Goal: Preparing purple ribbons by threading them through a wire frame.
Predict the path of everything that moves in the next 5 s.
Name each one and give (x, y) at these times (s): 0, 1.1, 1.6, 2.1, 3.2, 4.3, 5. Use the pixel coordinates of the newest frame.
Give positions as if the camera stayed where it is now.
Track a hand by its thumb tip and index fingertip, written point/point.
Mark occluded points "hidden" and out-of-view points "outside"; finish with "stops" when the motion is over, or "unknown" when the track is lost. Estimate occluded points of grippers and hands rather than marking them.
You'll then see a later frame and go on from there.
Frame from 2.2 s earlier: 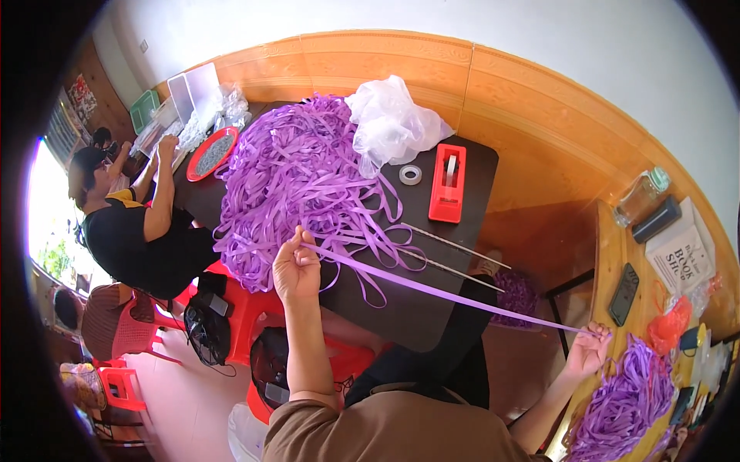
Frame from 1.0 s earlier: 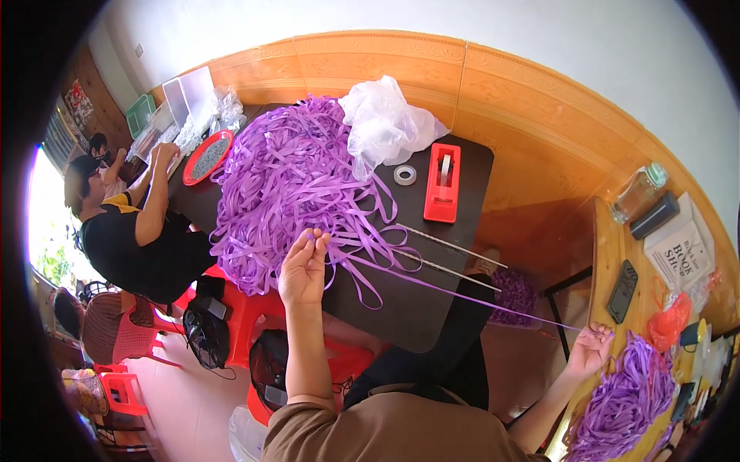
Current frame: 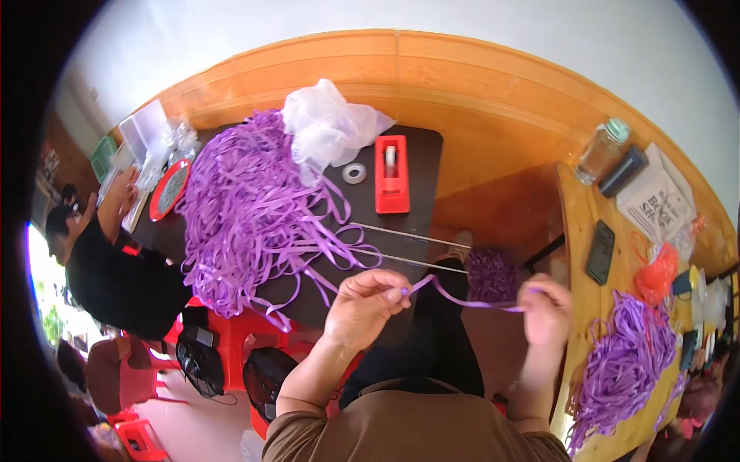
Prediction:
purple ribbon: (462, 303) (446, 303) (445, 304) (455, 313) (468, 266) (445, 283) (432, 305)
left hand: (393, 290)/(398, 282) (435, 309)/(440, 307) (436, 311)/(440, 307) (439, 309)/(443, 305) (462, 294)/(467, 293) (448, 319)/(458, 318) (413, 373)/(426, 374)
right hand: (532, 299)/(533, 288) (461, 314)/(454, 308) (455, 316)/(449, 313) (457, 321)/(453, 304) (479, 248)/(476, 239) (434, 280)/(434, 281) (426, 355)/(427, 358)

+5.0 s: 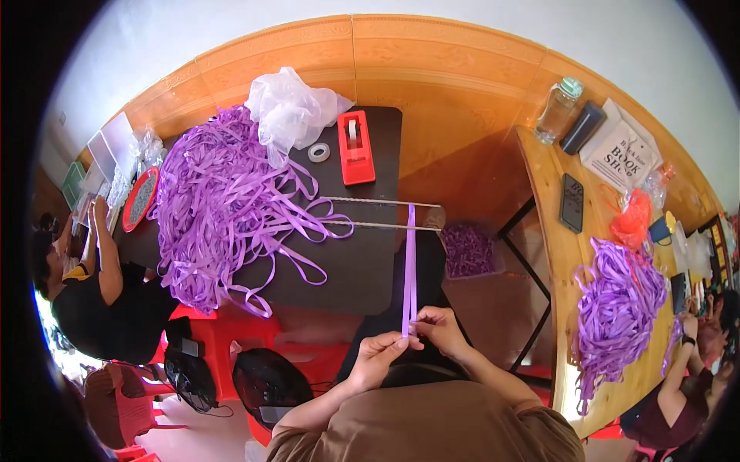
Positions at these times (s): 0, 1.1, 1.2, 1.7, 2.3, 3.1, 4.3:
purple ribbon: (410, 271) (407, 282) (407, 281) (408, 276) (410, 271) (413, 251) (409, 266)
left hand: (403, 342)/(416, 342) (404, 319)/(408, 310) (404, 318)/(408, 310) (405, 319)/(406, 318) (405, 322)/(403, 322) (416, 253)/(405, 233) (402, 303)/(396, 285)
right hand: (412, 326)/(414, 329) (400, 360)/(395, 359) (400, 360)/(395, 359) (422, 329)/(421, 323) (412, 293)/(408, 283) (419, 308)/(417, 293) (414, 317)/(409, 301)

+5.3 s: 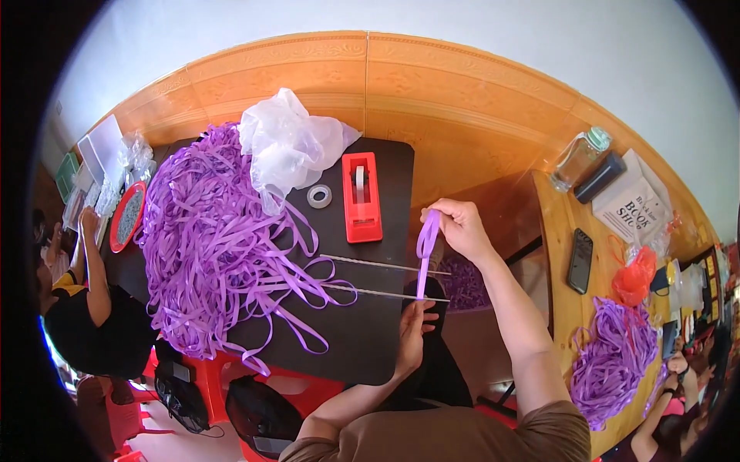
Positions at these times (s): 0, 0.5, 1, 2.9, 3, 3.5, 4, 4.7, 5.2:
purple ribbon: (425, 252) (422, 286) (417, 283) (416, 311) (415, 306) (416, 305) (413, 305) (417, 315) (424, 269)
left hand: (417, 308)/(426, 299) (420, 289)/(417, 272) (415, 307)/(425, 306) (411, 340)/(422, 338) (412, 346)/(418, 337) (416, 348)/(419, 345) (409, 349)/(417, 350) (411, 370)/(418, 369) (430, 331)/(421, 312)
right hand: (429, 215)/(426, 218) (413, 270)/(412, 278) (414, 306)/(410, 314) (414, 365)/(416, 365) (415, 365)/(418, 362) (417, 364)/(419, 363) (432, 348)/(434, 340) (418, 347)/(416, 341) (427, 250)/(430, 253)

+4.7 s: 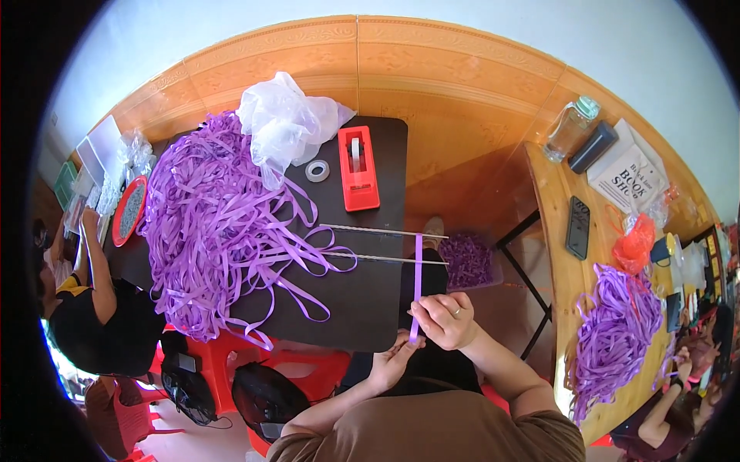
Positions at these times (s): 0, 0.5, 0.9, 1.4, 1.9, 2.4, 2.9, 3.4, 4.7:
purple ribbon: (417, 283) (422, 234) (419, 238) (420, 254) (416, 252) (415, 250) (416, 249) (418, 250) hidden
left hand: (415, 341)/(422, 340) (432, 301)/(423, 282) (426, 267)/(420, 252) (418, 257)/(412, 242) (419, 257)/(423, 249) (428, 270)/(424, 261) (415, 267)/(427, 267) (391, 258)/(428, 259) (399, 261)/(430, 255)
right hand: (420, 314)/(418, 306) (424, 215)/(427, 218) (415, 218)/(421, 223) (420, 241)/(415, 244) (427, 269)/(422, 256) (417, 273)/(412, 275) (422, 271)/(416, 275) (442, 229)/(437, 226) (366, 204)/(369, 210)

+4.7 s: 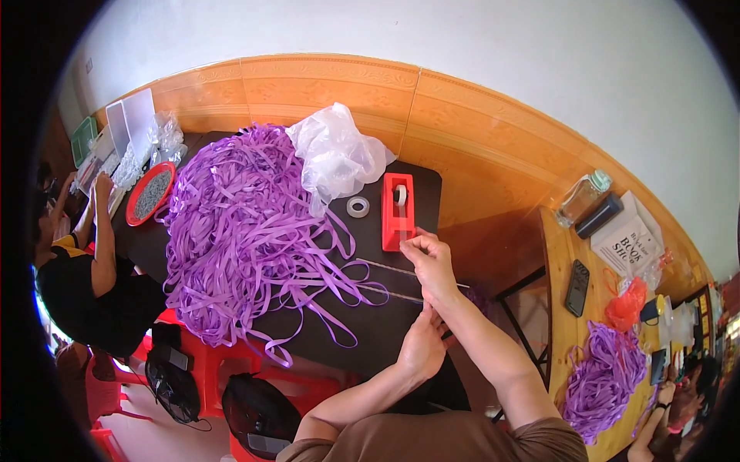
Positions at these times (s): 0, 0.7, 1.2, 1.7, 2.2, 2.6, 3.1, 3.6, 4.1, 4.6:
right hand: (402, 246)/(402, 251) (423, 257)/(427, 258) (448, 296)/(454, 295) (444, 301)/(449, 299) (440, 301)/(452, 301) (442, 294)/(451, 295) (436, 292)/(450, 291) (455, 296)/(451, 297) (455, 297)/(446, 295) (444, 289)/(440, 280)

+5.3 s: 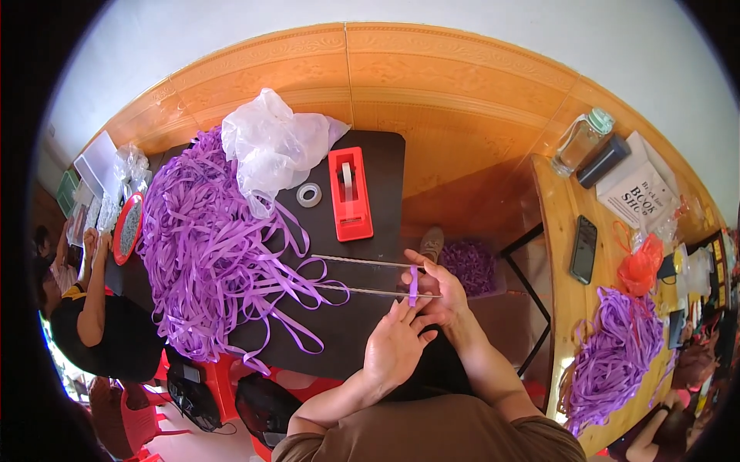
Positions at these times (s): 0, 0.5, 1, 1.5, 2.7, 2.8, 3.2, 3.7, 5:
right hand: (430, 261)/(408, 253) (437, 272)/(422, 258) (418, 281)/(413, 258) (414, 282)/(409, 259) (418, 275)/(412, 250) (418, 274)/(411, 251) (429, 266)/(407, 249) (431, 263)/(413, 252) (425, 284)/(423, 281)

